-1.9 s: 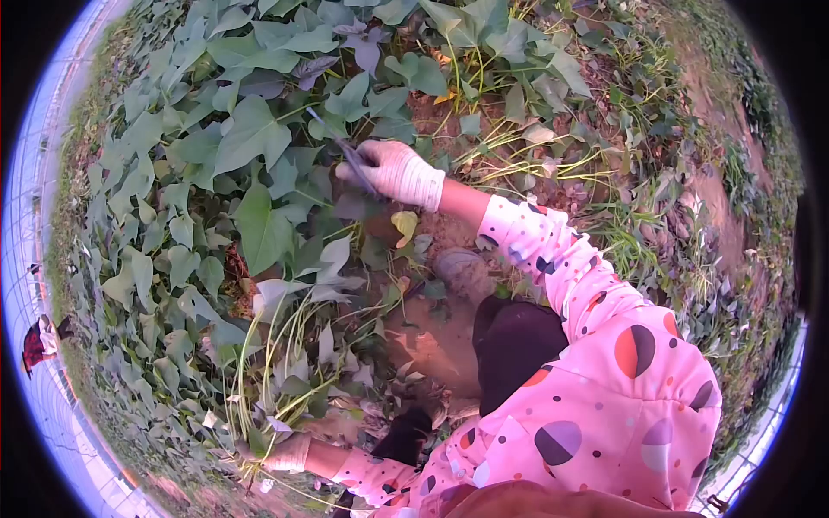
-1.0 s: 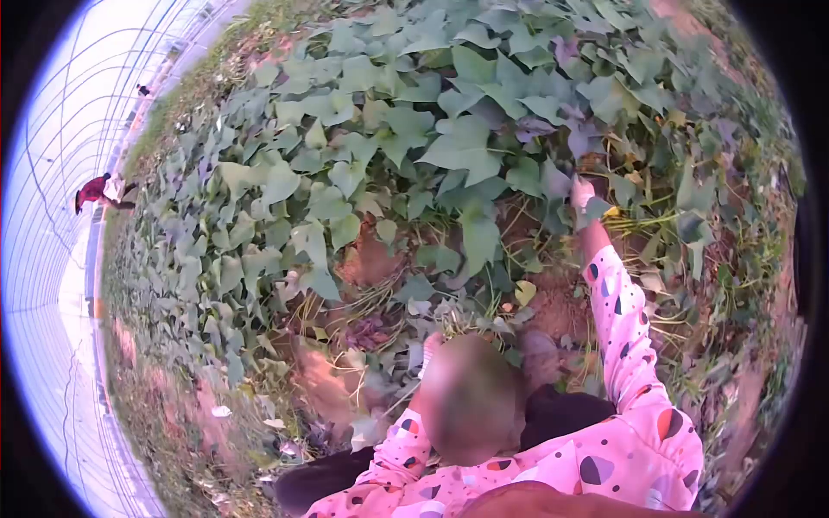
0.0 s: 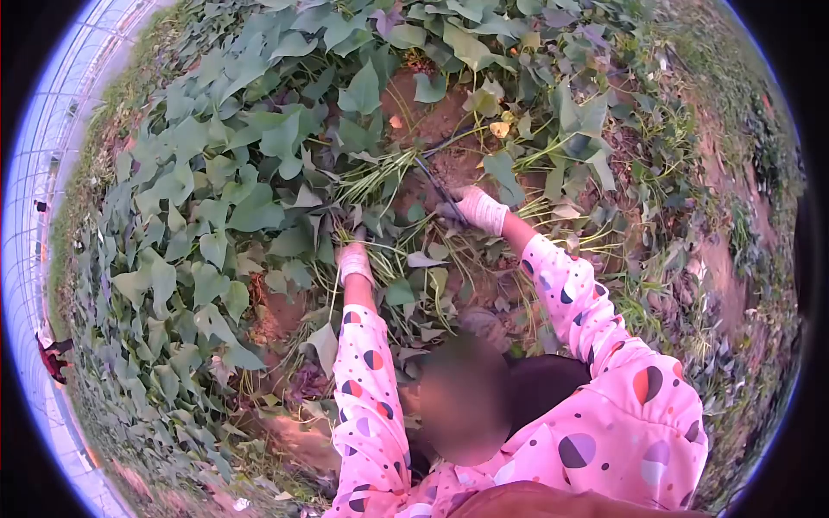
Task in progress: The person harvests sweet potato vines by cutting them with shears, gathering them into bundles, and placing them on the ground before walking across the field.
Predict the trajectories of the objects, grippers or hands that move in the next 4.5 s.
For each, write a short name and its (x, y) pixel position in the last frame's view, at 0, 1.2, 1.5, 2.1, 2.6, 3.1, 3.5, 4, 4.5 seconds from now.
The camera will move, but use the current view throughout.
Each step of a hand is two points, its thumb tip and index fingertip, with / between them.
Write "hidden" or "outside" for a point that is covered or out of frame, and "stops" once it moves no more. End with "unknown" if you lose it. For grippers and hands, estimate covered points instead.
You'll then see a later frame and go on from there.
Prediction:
dark metal shears: (438, 186) (496, 121) (499, 122) (469, 119) (479, 290) (534, 150) (521, 143) (505, 135) (494, 161)
bundle of sweet potato vines: (369, 243) (374, 245) (374, 244) (375, 258) (454, 291) (307, 392) (347, 370) (373, 351) (377, 366)
left hand: (359, 229)/(349, 237) (366, 244)/(345, 236) (366, 246)/(345, 235) (365, 268)/(360, 240) (474, 311)/(462, 291) (273, 401)/(271, 396) (311, 380)/(311, 373) (366, 360)/(358, 345) (373, 366)/(372, 362)
right hand: (439, 206)/(445, 213) (489, 116)/(501, 133) (488, 121)/(504, 130) (491, 126)/(488, 120) (501, 299)/(496, 274) (529, 149)/(550, 164) (523, 145)/(536, 150) (511, 151)/(520, 153) (489, 181)/(496, 177)

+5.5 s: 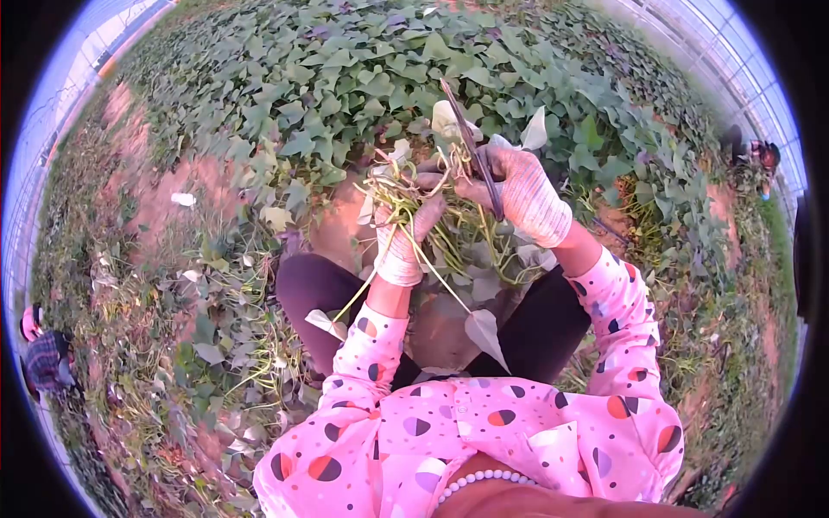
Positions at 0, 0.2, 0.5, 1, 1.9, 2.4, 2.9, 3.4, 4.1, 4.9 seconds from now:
dark metal shears: (471, 145) (451, 153) (427, 170) (403, 205) (527, 163) (556, 147) (612, 167) (548, 139) (489, 187) (485, 183)
bundle of sweet potato vines: (417, 205) (396, 218) (390, 217) (408, 216) (119, 446) (189, 484) hidden hidden hidden hidden
left hand: (440, 204)/(434, 182) (426, 223)/(412, 188) (422, 222)/(399, 189) (427, 223)/(416, 200) (109, 447)/(106, 446) (188, 457)/(189, 460) (247, 426)/(246, 432) (211, 345)/(210, 348) (451, 197)/(457, 189) (453, 186)/(450, 182)
right hand: (460, 186)/(470, 180) (429, 194)/(433, 176) (411, 205)/(416, 187) (407, 223)/(415, 202) (488, 173)/(477, 164) (537, 156)/(534, 155) (596, 168)/(598, 170) (536, 140)/(542, 157) (491, 188)/(499, 196) (481, 177)/(479, 197)

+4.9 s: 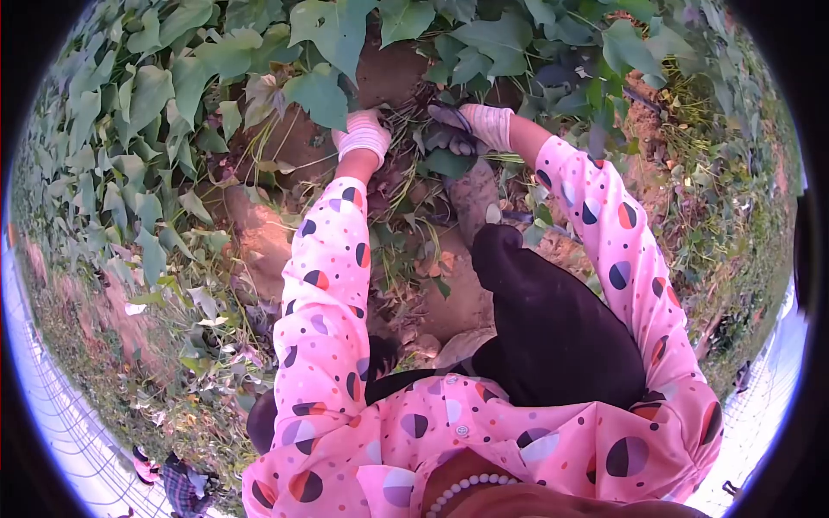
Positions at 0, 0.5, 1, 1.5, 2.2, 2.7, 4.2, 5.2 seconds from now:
dark metal shears: (442, 115) (440, 113) (515, 115) (474, 129) (469, 120) (614, 154) (616, 82) (462, 38)
bundle of sweet potato vines: hidden hidden (373, 133) (388, 140) (393, 126) (271, 176) (306, 110) (357, 63)
left hand: (383, 126)/(373, 116) (389, 107)/(375, 102) (273, 127)/(262, 121) (415, 149)/(405, 141) (419, 133)/(394, 129) (252, 137)/(256, 153) (297, 78)/(311, 77) (358, 64)/(363, 57)
right hand: (430, 109)/(441, 144) (428, 105)/(436, 140) (506, 111)/(508, 139) (454, 133)/(480, 152) (444, 123)/(471, 142) (607, 152)/(609, 154) (614, 70)/(598, 70) (460, 52)/(459, 52)

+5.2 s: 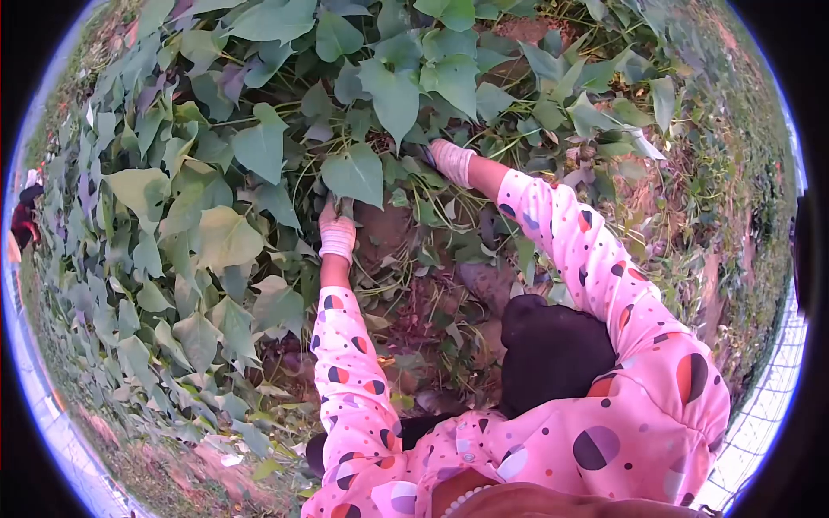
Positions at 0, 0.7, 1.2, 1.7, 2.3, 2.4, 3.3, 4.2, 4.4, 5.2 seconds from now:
dark metal shears: (418, 152) (433, 211) (445, 268) (518, 138) (506, 136) (511, 133) (469, 321) (578, 178) (587, 162) (521, 146)
bundle of sweet potato vines: (339, 207) (393, 298) (456, 299) (390, 361) (409, 329) (407, 328) (491, 256) (382, 351) (392, 332) (416, 326)
left hand: (342, 210)/(342, 201) (387, 282)/(388, 268) (457, 309)/(441, 284) (318, 395)/(329, 354) (377, 320)/(375, 305) (378, 324)/(377, 306) (462, 339)/(441, 308) (328, 372)/(321, 331) (363, 349)/(338, 321) (389, 320)/(366, 306)
right hand: (424, 168)/(423, 167) (436, 104)/(431, 101) (460, 290)/(460, 282) (501, 123)/(502, 143) (502, 131)/(503, 134) (505, 128)/(501, 138) (493, 321)/(488, 304) (578, 136)/(562, 144) (583, 138)/(567, 150) (522, 152)/(534, 149)

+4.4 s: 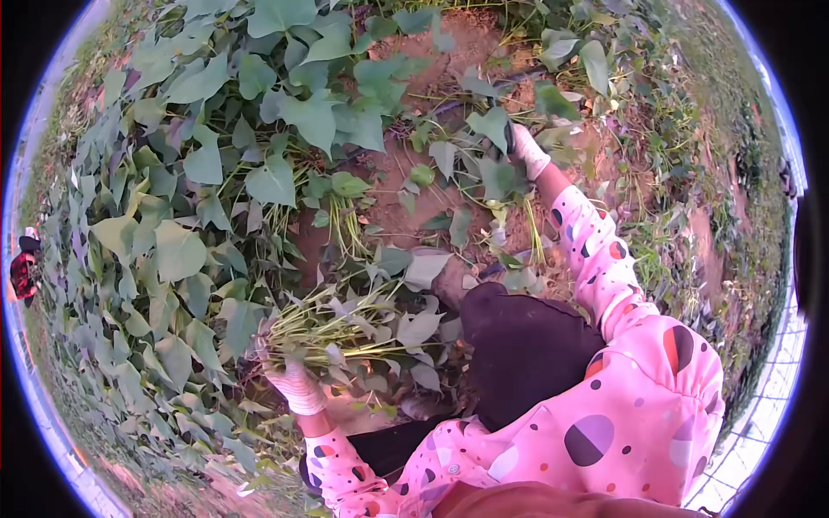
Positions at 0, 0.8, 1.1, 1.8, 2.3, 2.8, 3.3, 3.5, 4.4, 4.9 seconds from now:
dark metal shears: (509, 137) (439, 139) (427, 131) (394, 203) (348, 242) (286, 206) (326, 154) (313, 155) (321, 127) (272, 207)
bundle of sweet potato vines: (321, 332) (353, 327) (369, 314) (385, 297) (371, 309) (360, 317) (328, 307) (325, 303) (331, 297) (324, 309)
left hand: (293, 348)/(275, 326) (324, 323)/(306, 314) (348, 312)/(344, 302) (365, 298)/(363, 284) (375, 321)/(370, 305) (355, 329)/(346, 305) (312, 311)/(302, 302) (312, 304)/(301, 300) (322, 307)/(309, 296) (316, 310)/(304, 305)
right hand: (497, 114)/(487, 131) (439, 145)/(456, 139) (432, 142)/(442, 141) (407, 218)/(410, 206) (363, 266)/(361, 256) (300, 212)/(308, 206) (324, 162)/(340, 151) (313, 163)/(330, 145) (330, 128)/(339, 120) (271, 105)/(266, 96)

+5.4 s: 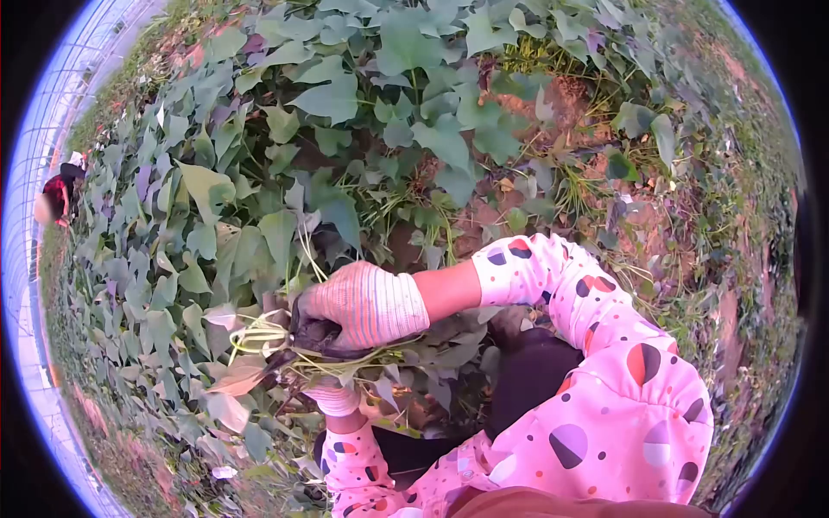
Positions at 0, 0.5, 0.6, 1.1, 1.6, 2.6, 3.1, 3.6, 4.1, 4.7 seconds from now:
dark metal shears: (303, 337) (432, 159) (484, 128) (478, 153) hidden hidden hidden hidden (424, 125) (404, 273)
bundle of sweet potato vines: (339, 363) (352, 383) (360, 365) (401, 335) (399, 326) (403, 327) (403, 326) (402, 326) (403, 321) (421, 314)
left hand: (328, 360)/(297, 342) (325, 378)/(336, 365) (346, 365)/(343, 354) (387, 322)/(383, 314) (384, 322)/(373, 319) (390, 314)/(379, 306) (391, 311)/(381, 305) (392, 308)/(379, 303) (391, 306)/(379, 304) (414, 300)/(409, 284)
right hand: (321, 343)/(321, 319) (433, 159)/(438, 156) (476, 132)/(486, 132) (471, 161)/(473, 180) (441, 112)/(456, 115) (442, 110)/(442, 106) (431, 126)/(441, 122) (425, 122)/(432, 119) (449, 139)/(449, 136) (432, 296)/(428, 280)

